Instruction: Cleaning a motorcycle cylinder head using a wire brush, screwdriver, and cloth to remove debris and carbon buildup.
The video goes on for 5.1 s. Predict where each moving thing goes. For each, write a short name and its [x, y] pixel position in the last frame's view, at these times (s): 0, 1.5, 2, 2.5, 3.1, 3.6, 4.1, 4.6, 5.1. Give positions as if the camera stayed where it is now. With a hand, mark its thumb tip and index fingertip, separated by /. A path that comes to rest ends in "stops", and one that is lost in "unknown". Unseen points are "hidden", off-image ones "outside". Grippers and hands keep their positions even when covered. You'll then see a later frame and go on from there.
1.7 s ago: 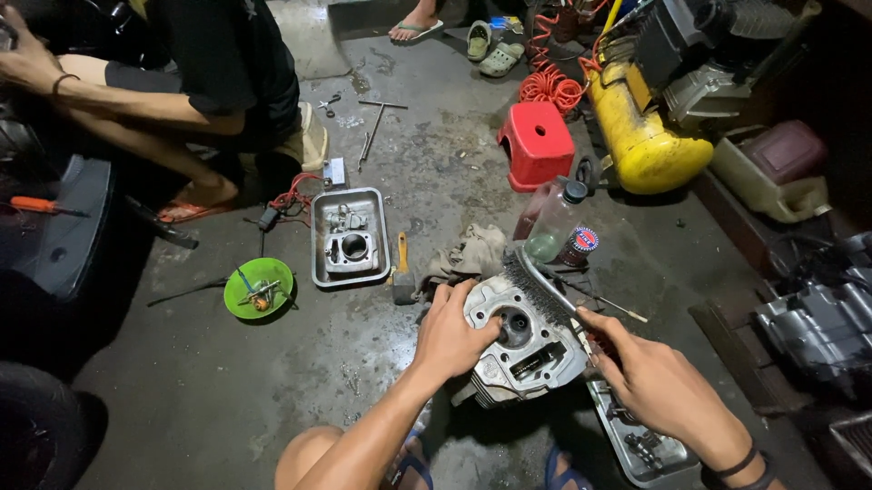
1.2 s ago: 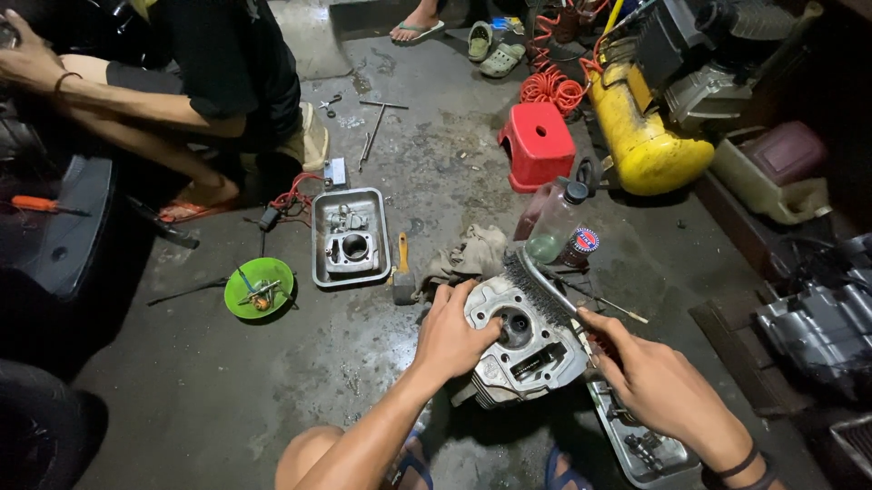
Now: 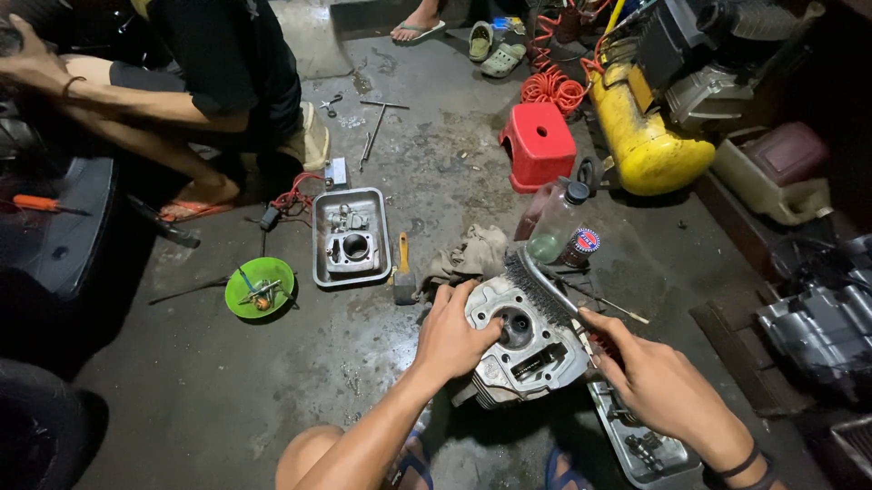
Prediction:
wire brush with red handle: [564, 308] [563, 308] [564, 309] [563, 308] [564, 309] [567, 314] [589, 320] [552, 305] [547, 305]
right hand: [601, 362]/[589, 312] [599, 362]/[590, 314] [602, 361]/[591, 313] [599, 360]/[589, 314] [601, 360]/[590, 315] [608, 371]/[591, 319] [633, 380]/[619, 330] [587, 365]/[574, 309] [578, 348]/[560, 303]

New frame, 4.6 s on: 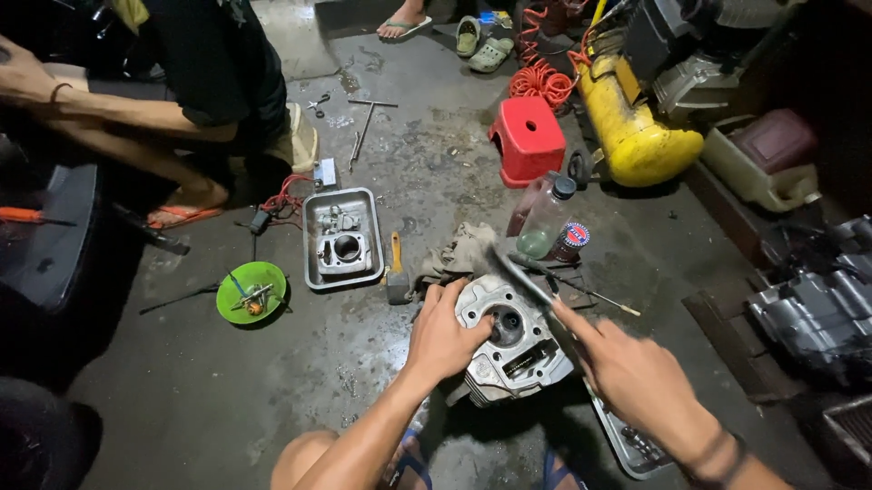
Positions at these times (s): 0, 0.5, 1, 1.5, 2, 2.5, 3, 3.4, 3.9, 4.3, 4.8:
wire brush with red handle: [544, 299] [538, 299] [545, 301] [546, 302] [522, 278] [498, 268] [493, 271] [490, 271] [486, 273] [492, 272] [515, 290]
right hand: [580, 357]/[565, 303] [571, 341]/[551, 297] [574, 349]/[560, 300] [583, 348]/[561, 307] [558, 317]/[538, 286] [527, 298]/[516, 277] [520, 299]/[507, 276] [527, 305]/[506, 277] [514, 302]/[502, 285] [519, 311]/[509, 278] [540, 323]/[521, 297]

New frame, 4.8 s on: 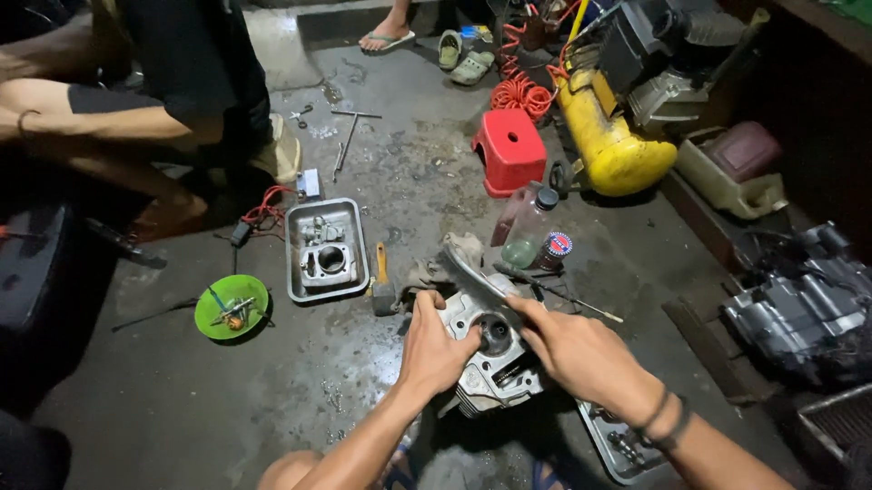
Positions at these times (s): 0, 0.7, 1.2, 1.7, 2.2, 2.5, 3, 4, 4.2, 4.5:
wire brush with red handle: [500, 299] [484, 292] [508, 298] [497, 293] [479, 296] [499, 291] [499, 292] [498, 295] [504, 288] [495, 296]
right hand: [525, 332]/[506, 306] [514, 324]/[497, 302] [537, 330]/[518, 307] [528, 326]/[510, 302] [518, 331]/[502, 303] [531, 328]/[514, 297] [527, 332]/[517, 294] [528, 333]/[516, 295] [528, 328]/[520, 289] [527, 332]/[514, 307]

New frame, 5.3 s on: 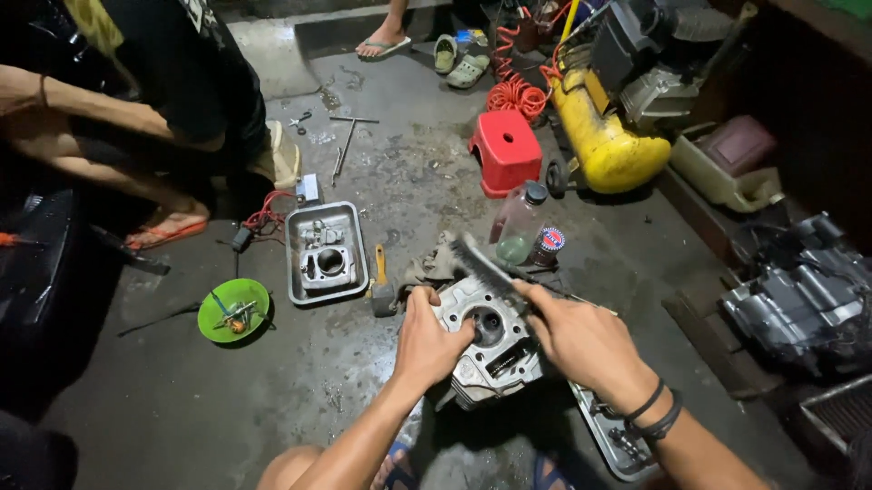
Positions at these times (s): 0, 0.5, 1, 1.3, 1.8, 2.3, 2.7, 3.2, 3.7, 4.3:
wire brush with red handle: [512, 284] [560, 292] [613, 285] [586, 309] [583, 320] [572, 329] [598, 298] [590, 305] [595, 297] [733, 228]
left hand: [471, 320]/[437, 300] [462, 299]/[432, 291] [389, 285]/[386, 289] [428, 307]/[412, 285] [429, 312]/[423, 299] [429, 319]/[424, 300] [470, 358]/[459, 319] [494, 377]/[472, 327] [470, 344]/[443, 302] [386, 302]/[374, 279]
right hand: [534, 321]/[517, 292] [565, 325]/[557, 281] [625, 314]/[627, 288] [628, 319]/[629, 293] [648, 315]/[651, 289] [637, 312]/[640, 294] [687, 288]/[684, 288] [677, 292]/[675, 287] [683, 291]/[683, 287] [730, 280]/[710, 274]

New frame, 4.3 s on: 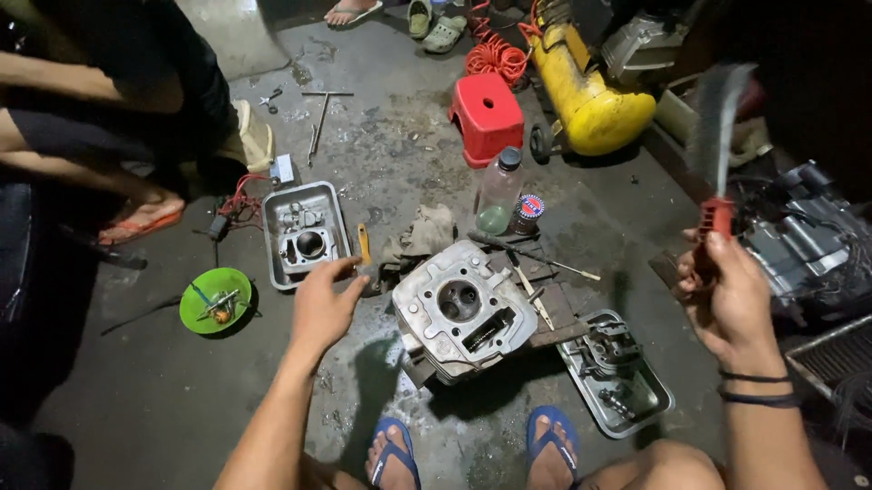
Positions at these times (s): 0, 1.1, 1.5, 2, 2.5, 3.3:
wire brush with red handle: [719, 177] [527, 280] [505, 285] [503, 299] stops
dirty grey cloth: [421, 233] [424, 232] [407, 244] [370, 249] [323, 250] [412, 363]
left hand: [363, 280]/[350, 256] [408, 250]/[397, 250] [393, 243]/[390, 242] [361, 229]/[358, 225] [313, 250]/[313, 235] [372, 345]/[369, 289]
right hand: [715, 237]/[694, 232] [559, 327]/[569, 302] [556, 319]/[561, 297] [573, 286]/[581, 260] [518, 261]/[518, 235] [450, 325]/[443, 319]

